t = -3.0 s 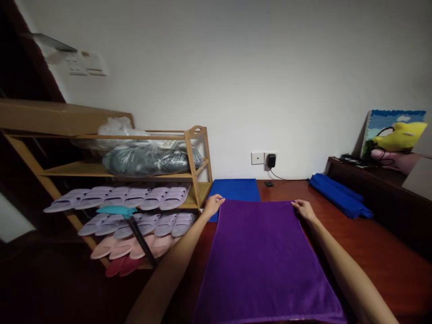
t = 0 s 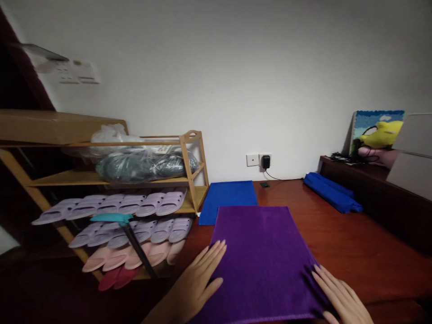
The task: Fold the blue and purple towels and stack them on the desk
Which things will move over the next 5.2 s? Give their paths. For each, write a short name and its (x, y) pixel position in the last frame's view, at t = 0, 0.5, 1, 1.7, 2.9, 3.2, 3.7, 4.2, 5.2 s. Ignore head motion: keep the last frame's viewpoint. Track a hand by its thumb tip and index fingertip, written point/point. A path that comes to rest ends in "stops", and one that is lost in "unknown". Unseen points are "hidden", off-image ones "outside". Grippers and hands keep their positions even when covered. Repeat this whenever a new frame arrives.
purple towel: (260, 257) (260, 257) (260, 257) (256, 239) (248, 228) (243, 228) (238, 226) (232, 202) (232, 201)
left hand: (217, 283)/(227, 255) (223, 290)/(233, 259) (220, 274)/(229, 248) (225, 209)/(224, 209) unknown
right hand: (323, 313)/(317, 283) (319, 313)/(311, 279) (304, 238)/(297, 223) (283, 209)/(283, 208) (299, 180)/(299, 181) (295, 177)/(295, 177) (281, 179)/(283, 179) (278, 159)/(281, 159) (257, 178)/(257, 171)

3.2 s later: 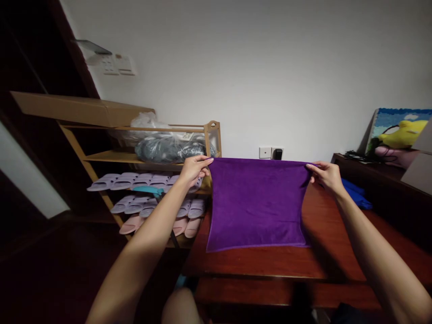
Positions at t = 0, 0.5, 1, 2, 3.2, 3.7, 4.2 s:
purple towel: (259, 202) (252, 203) (249, 182) (245, 186) (246, 194) stops
left hand: (216, 160)/(211, 161) (216, 164)/(213, 164) (208, 146)/(206, 147) (226, 166)/(226, 158) (229, 174)/(231, 175) (228, 175)/(233, 176) (232, 174)/(232, 170)
right hand: (307, 166)/(307, 167) (293, 168)/(295, 169) (292, 150)/(294, 150) (269, 169)/(269, 161) (262, 176)/(260, 178) (265, 174)/(262, 177) (261, 175)/(263, 173)

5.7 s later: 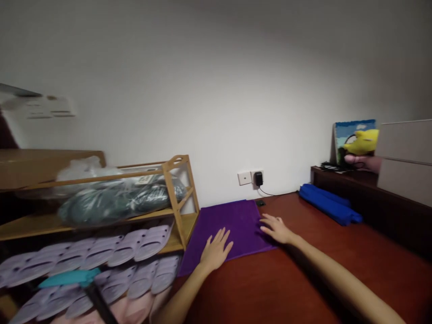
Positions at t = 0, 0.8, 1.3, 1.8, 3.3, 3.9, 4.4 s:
blue towel: (324, 204) (327, 206) (318, 229) (301, 297) outside (275, 314) (274, 304)
left hand: (232, 240)/(231, 229) (232, 241)/(231, 231) (227, 240)/(228, 233) outside/(306, 305) outside/(234, 305) (219, 280)/(223, 274) (219, 293)/(226, 283)
right hand: (263, 227)/(260, 220) (344, 222)/(342, 218) (313, 256)/(315, 249) (326, 275)/(314, 253) (312, 299)/(298, 279) (296, 254)/(291, 254) (295, 261)/(286, 253)

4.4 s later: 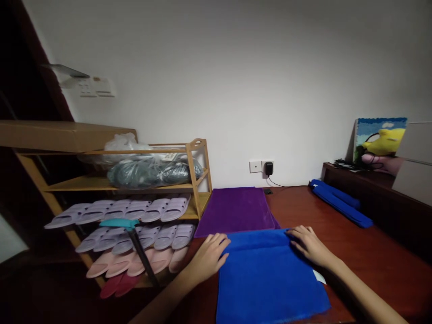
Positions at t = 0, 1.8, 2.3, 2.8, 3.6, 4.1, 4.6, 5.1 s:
blue towel: (270, 273) (258, 288) (238, 291) (242, 290) (264, 275) (285, 281) (283, 287) (286, 278)
left hand: (227, 254)/(233, 247) outside outside/(179, 307) (236, 250)/(240, 248) (256, 211)/(260, 207) (286, 223)/(288, 221) (221, 247)/(224, 245) (223, 250)/(225, 249)

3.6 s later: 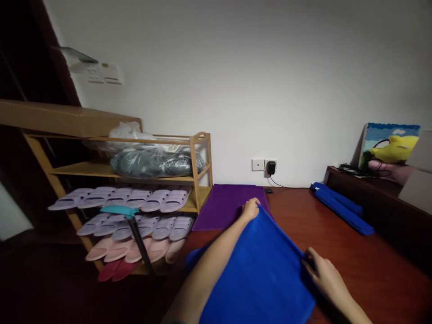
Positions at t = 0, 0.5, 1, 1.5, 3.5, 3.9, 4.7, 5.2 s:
blue towel: (260, 273) (281, 281) (279, 287) (283, 279) (279, 275) (270, 262) (278, 261) (276, 263)
left hand: (256, 209)/(260, 205) (285, 223)/(288, 222) (218, 241)/(221, 239) (220, 245)/(223, 244) (196, 216)/(192, 217) (201, 210)/(197, 210) (210, 268)/(219, 244) (192, 287)/(200, 258)
right hand: (306, 260)/(307, 263) (344, 285)/(342, 279) (248, 251)/(244, 253) (217, 231)/(222, 245) (360, 216)/(359, 217) (343, 212)/(344, 213) (318, 226)/(317, 217) (348, 263)/(342, 243)

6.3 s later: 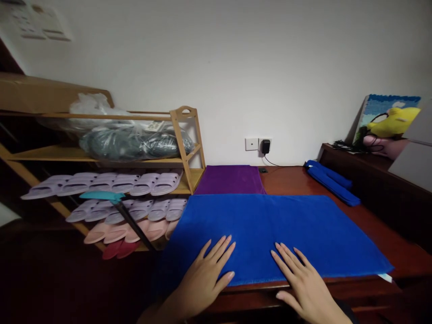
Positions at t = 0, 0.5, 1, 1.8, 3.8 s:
blue towel: (270, 236) (270, 236) (270, 236) (270, 236) (291, 247)
left hand: (231, 274)/(238, 245) (209, 274)/(215, 246) (280, 218)/(276, 204) (275, 202)/(274, 193) (271, 185)/(274, 180)
right hand: (279, 296)/(273, 256) (358, 271)/(348, 248) (312, 202)/(314, 195) (273, 292)/(268, 261) (369, 274)/(367, 264)

